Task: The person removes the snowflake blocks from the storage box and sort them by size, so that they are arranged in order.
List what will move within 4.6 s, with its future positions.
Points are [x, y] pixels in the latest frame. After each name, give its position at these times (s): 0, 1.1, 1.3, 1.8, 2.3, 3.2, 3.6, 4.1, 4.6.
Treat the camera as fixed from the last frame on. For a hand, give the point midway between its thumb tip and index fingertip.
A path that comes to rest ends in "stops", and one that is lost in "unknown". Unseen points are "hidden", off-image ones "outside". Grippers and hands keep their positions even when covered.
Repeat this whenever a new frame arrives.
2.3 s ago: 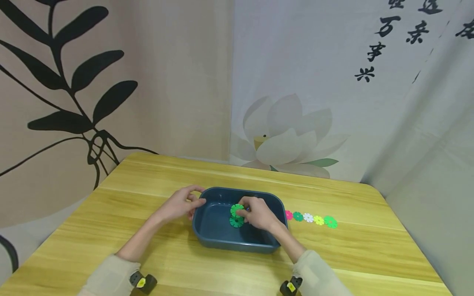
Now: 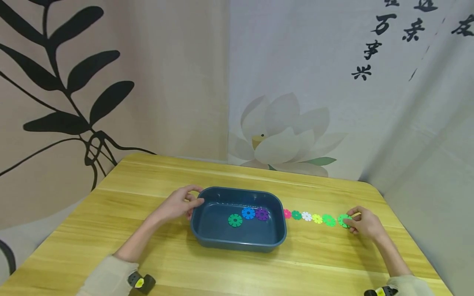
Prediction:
large dark green snowflake block: [235, 220] [235, 220] [235, 220] [235, 220] [235, 220] [238, 215] [251, 204] [276, 198] [313, 199]
right hand: [342, 218] [321, 201] [308, 196] [269, 197] [236, 210] [234, 212] [248, 202] [271, 194] [307, 196]

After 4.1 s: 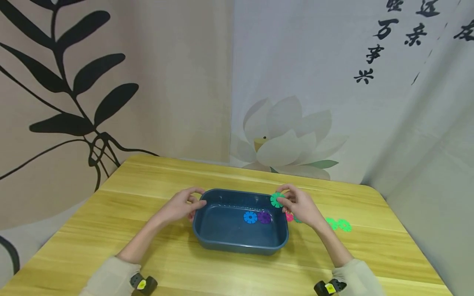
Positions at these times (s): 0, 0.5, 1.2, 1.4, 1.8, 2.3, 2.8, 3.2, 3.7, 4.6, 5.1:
large dark green snowflake block: [278, 200] [315, 202] [356, 219] [361, 223] [361, 228] [355, 228] stops
right hand: [273, 197] [309, 198] [351, 214] [357, 218] [357, 224] [350, 224] [350, 217] [334, 206] [304, 194] [243, 207] [238, 217]

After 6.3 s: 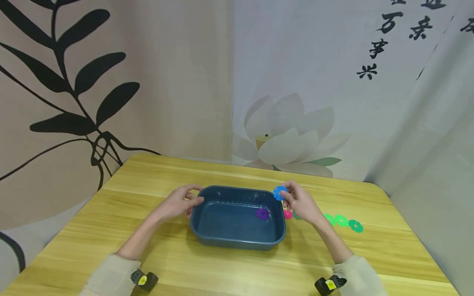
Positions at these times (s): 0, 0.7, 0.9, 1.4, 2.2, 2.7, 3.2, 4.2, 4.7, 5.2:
blue snowflake block: [281, 193] [332, 200] [346, 204] [372, 224] [370, 229] stops
purple snowflake block: [263, 214] [263, 214] [263, 214] [263, 214] [263, 214] [263, 214] [263, 214] [255, 215] [251, 215] [242, 219]
right hand: [276, 191] [328, 197] [343, 201] [369, 220] [368, 222] [345, 206] [305, 194] [250, 205] [244, 215] [240, 219]

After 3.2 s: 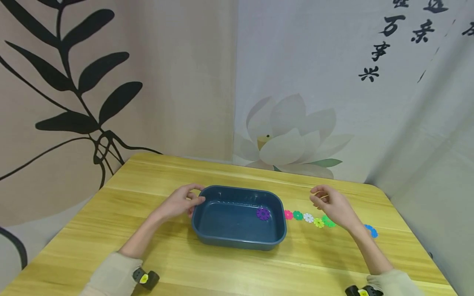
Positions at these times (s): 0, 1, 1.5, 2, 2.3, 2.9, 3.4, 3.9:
purple snowflake block: [264, 214] [256, 215] [252, 215] [243, 219] [248, 212] [272, 195] [305, 192] [338, 197]
right hand: [305, 195] [251, 205] [245, 215] [240, 219] [245, 211] [268, 196] [301, 193] [334, 197]

